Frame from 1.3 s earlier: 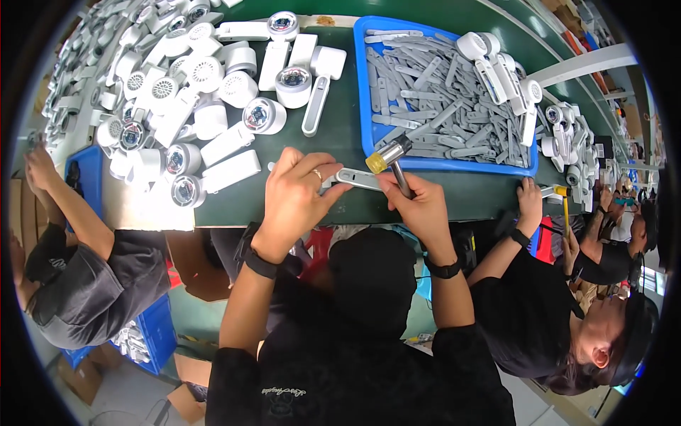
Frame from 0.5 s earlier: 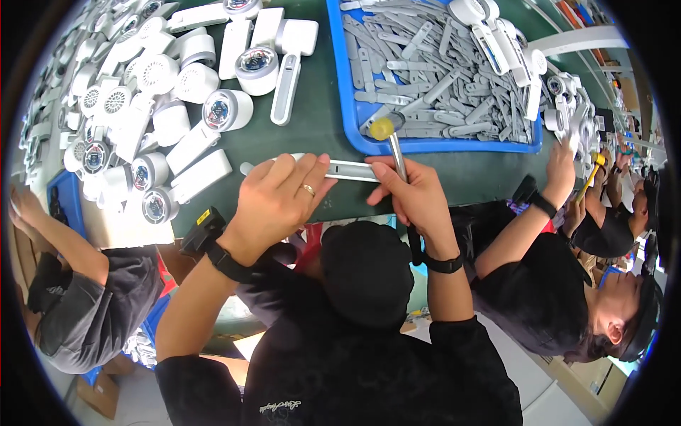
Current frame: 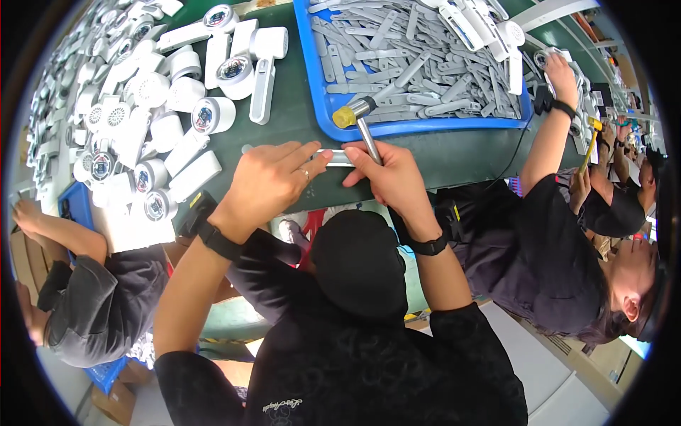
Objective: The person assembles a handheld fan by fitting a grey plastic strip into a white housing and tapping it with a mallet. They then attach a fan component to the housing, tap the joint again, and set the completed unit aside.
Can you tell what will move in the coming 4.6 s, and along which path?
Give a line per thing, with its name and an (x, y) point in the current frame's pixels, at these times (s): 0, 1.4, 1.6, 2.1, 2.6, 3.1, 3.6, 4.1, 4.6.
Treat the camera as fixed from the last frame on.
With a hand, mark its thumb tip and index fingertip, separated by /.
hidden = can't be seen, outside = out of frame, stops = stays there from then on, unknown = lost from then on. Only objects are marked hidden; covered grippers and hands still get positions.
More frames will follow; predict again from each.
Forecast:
mallet with yellow and black head: (366, 135) (368, 158) (350, 160) (357, 145) (399, 143) (429, 141) (456, 136) (447, 150) (439, 166)
white handheld fan: (319, 158) (308, 156) (301, 158) (297, 166) (313, 168) stops
grey plastic strip: (338, 158) (334, 155) (328, 156) (326, 158) (279, 166) (208, 184) (335, 64) hidden hidden
thin grey pry strip: (248, 150) hidden hidden hidden hidden (245, 220) hidden hidden hidden
left hand: (316, 171)/(326, 157) (307, 172)/(302, 150) (307, 164)/(302, 147) (309, 175)/(300, 140) (292, 174)/(280, 143) (164, 163)/(236, 121) (347, 67)/(338, 66) (396, 69)/(386, 59) (457, 82)/(463, 72)
right hand: (351, 151)/(347, 151) (376, 185)/(379, 170) (363, 182)/(365, 166) (349, 165)/(362, 154) (384, 148)/(385, 176) (411, 145)/(403, 164) (437, 135)/(422, 152) (430, 146)/(415, 160) (423, 160)/(416, 181)

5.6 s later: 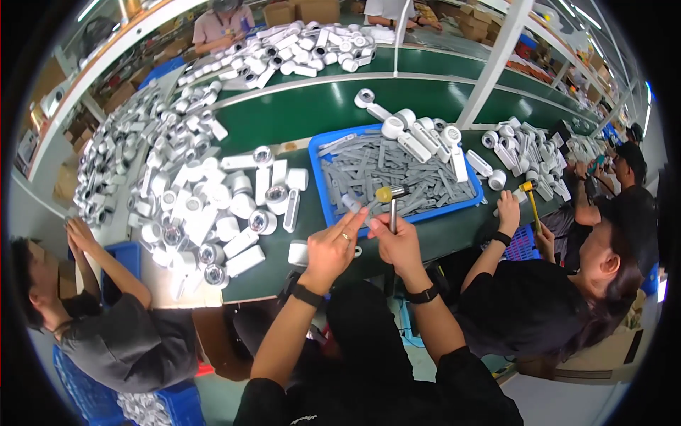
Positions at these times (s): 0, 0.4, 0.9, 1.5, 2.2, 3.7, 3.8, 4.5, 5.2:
mallet with yellow and black head: (393, 214) (379, 242) (420, 226) (411, 233) (390, 234) (365, 236) (365, 236) (385, 248) (369, 255)
white handheld fan: (304, 252) (304, 252) (304, 252) (304, 252) (304, 252) (321, 252) (322, 252) (326, 253) (329, 256)
grey plastic strip: (354, 207) (341, 250) (317, 179) hidden hidden hidden hidden hidden hidden
grey plastic strip: hidden hidden hidden hidden (359, 252) (340, 254) stops
left hand: (349, 228)/(359, 208) (318, 255)/(319, 239) (328, 171)/(334, 172) (371, 176)/(370, 172) (333, 258)/(344, 249) (322, 264)/(322, 250) (322, 264)/(322, 250) (320, 264)/(334, 253) (324, 262)/(334, 252)
right hand: (374, 220)/(371, 222) (361, 254)/(360, 255) (405, 228)/(395, 232) (398, 235)/(389, 237) (377, 249)/(370, 247) (352, 245)/(351, 251) (352, 245)/(351, 251) (390, 258)/(389, 249) (375, 264)/(376, 256)

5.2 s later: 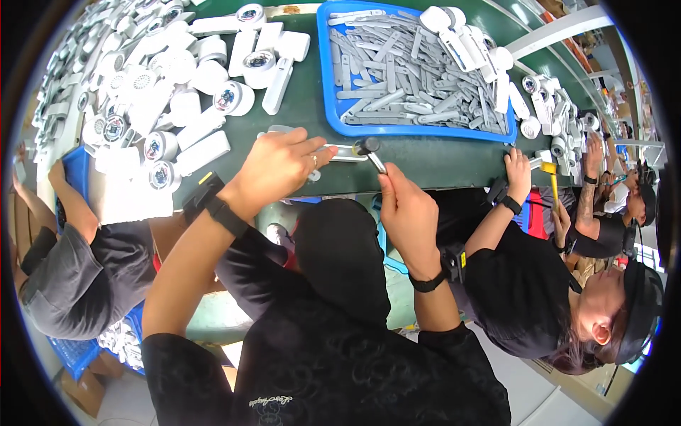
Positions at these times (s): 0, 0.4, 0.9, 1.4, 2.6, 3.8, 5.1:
mallet with yellow and black head: (377, 161) (352, 158) (375, 159) (409, 131) (393, 145) (414, 148) (364, 101)
white handheld fan: (325, 152) (325, 148) (320, 148) (312, 143) hidden hidden hidden
white handheld fan: (448, 39) (448, 39) (448, 39) (448, 39) (448, 39) (317, 131) (326, 146)
left hand: (313, 159)/(330, 148) (316, 162)/(315, 139) (315, 162)/(312, 143) (312, 157)/(307, 137) (186, 17)/(175, 29) (314, 113)/(271, 120) (314, 154)/(297, 123)
right hand: (383, 175)/(386, 164) (366, 174)/(367, 162) (384, 174)/(389, 163) (399, 146)/(393, 145) (381, 153)/(381, 157) (396, 146)/(386, 147) (359, 113)/(371, 106)

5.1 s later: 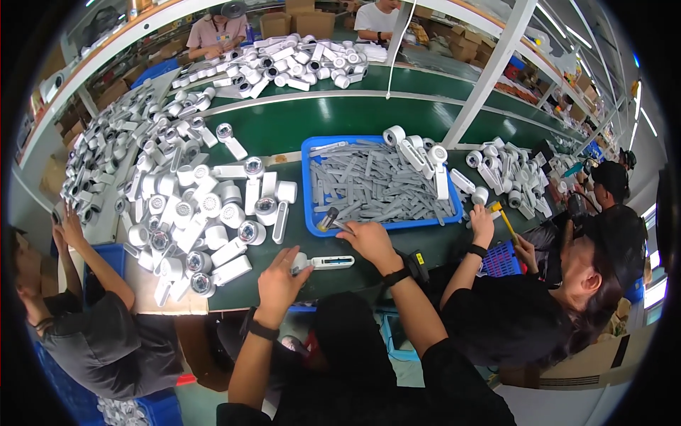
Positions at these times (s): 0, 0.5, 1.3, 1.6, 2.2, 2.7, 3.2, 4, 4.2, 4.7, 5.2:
mallet with yellow and black head: (340, 226) (353, 262) (363, 244) (357, 248) (360, 248) (358, 248) (365, 262) (352, 255) (344, 254) (358, 251) (355, 237)
grey plastic strip: hidden (314, 277) (330, 260) (328, 262) (333, 262) (340, 261) (340, 259) (334, 257) (330, 257) (331, 256) hidden
thin grey pry strip: hidden (289, 259) (264, 259) (268, 259) (272, 255) (289, 247) (289, 245) (271, 244) (270, 243) hidden hidden
left hand: (310, 269)/(296, 248) (304, 261)/(311, 240) (317, 273)/(311, 254) (316, 270)/(312, 254) (317, 271)/(317, 257) (327, 267)/(334, 261) (329, 266)/(334, 259) (317, 268)/(316, 253) (317, 268)/(315, 254) (315, 269)/(314, 251) (303, 273)/(302, 242)
right hand: (338, 235)/(347, 228) (337, 275)/(341, 268) (351, 255)/(350, 254) (348, 257)/(348, 255) (347, 256)/(344, 259) (352, 259)/(349, 258) (372, 273)/(370, 256) (358, 272)/(356, 256) (352, 272)/(349, 257) (348, 266)/(355, 246) (349, 241)/(352, 258)

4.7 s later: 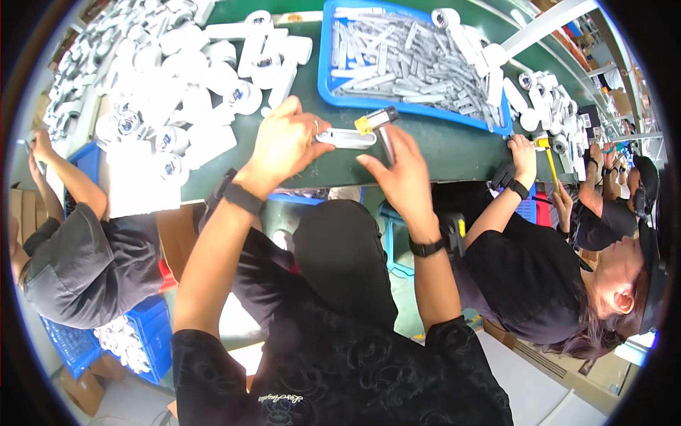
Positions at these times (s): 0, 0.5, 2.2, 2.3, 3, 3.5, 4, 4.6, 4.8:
mallet with yellow and black head: (384, 137) (381, 120) (413, 142) (415, 139) (412, 139) (411, 142) (420, 142) (395, 134) (383, 136)
grey plastic strip: (346, 137) hidden (344, 8) (343, 7) hidden hidden hidden hidden hidden
grey plastic strip: hidden hidden hidden hidden hidden hidden (404, 54) (354, 141) (343, 145)
left hand: (322, 152)/(324, 128) (305, 156)/(309, 116) (344, 6)/(351, 11) (340, 1)/(345, 5) outside/(375, 7) (432, 49)/(431, 40) (386, 48)/(384, 47) (319, 143)/(312, 119) (319, 156)/(316, 129)
right hand: (367, 154)/(380, 130) (373, 123)/(372, 146) (399, 142)/(389, 137) (399, 142)/(390, 137) (397, 142)/(388, 137) (396, 144)/(387, 138) (405, 142)/(396, 130) (376, 147)/(369, 140) (367, 147)/(361, 140)

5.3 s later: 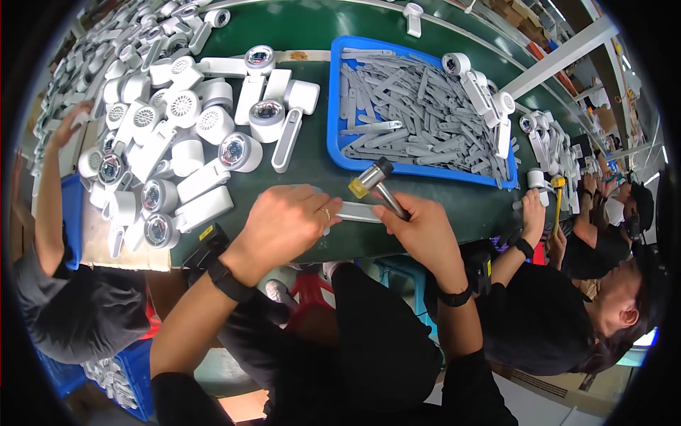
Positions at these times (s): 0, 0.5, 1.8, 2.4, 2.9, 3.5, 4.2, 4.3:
mallet with yellow and black head: (385, 195) (398, 199) (373, 215) (410, 200) (410, 180) (407, 188) (417, 194) (416, 200)
white handheld fan: (338, 210) (342, 211) (343, 210) (320, 201) hidden hidden hidden hidden
left hand: (332, 220)/(336, 203) (333, 222)/(342, 206) (336, 221)/(370, 150) (307, 222)/(316, 189) (155, 63)/(135, 68) (131, 58)/(117, 63) (449, 78)/(463, 73) (459, 85)/(468, 84)
right hand: (381, 211)/(378, 201) (377, 204)/(365, 207) (387, 238)/(388, 209) (402, 226)/(408, 196) (413, 193)/(400, 177) (411, 198)/(398, 183) (406, 195)/(404, 199) (405, 203)/(401, 206)

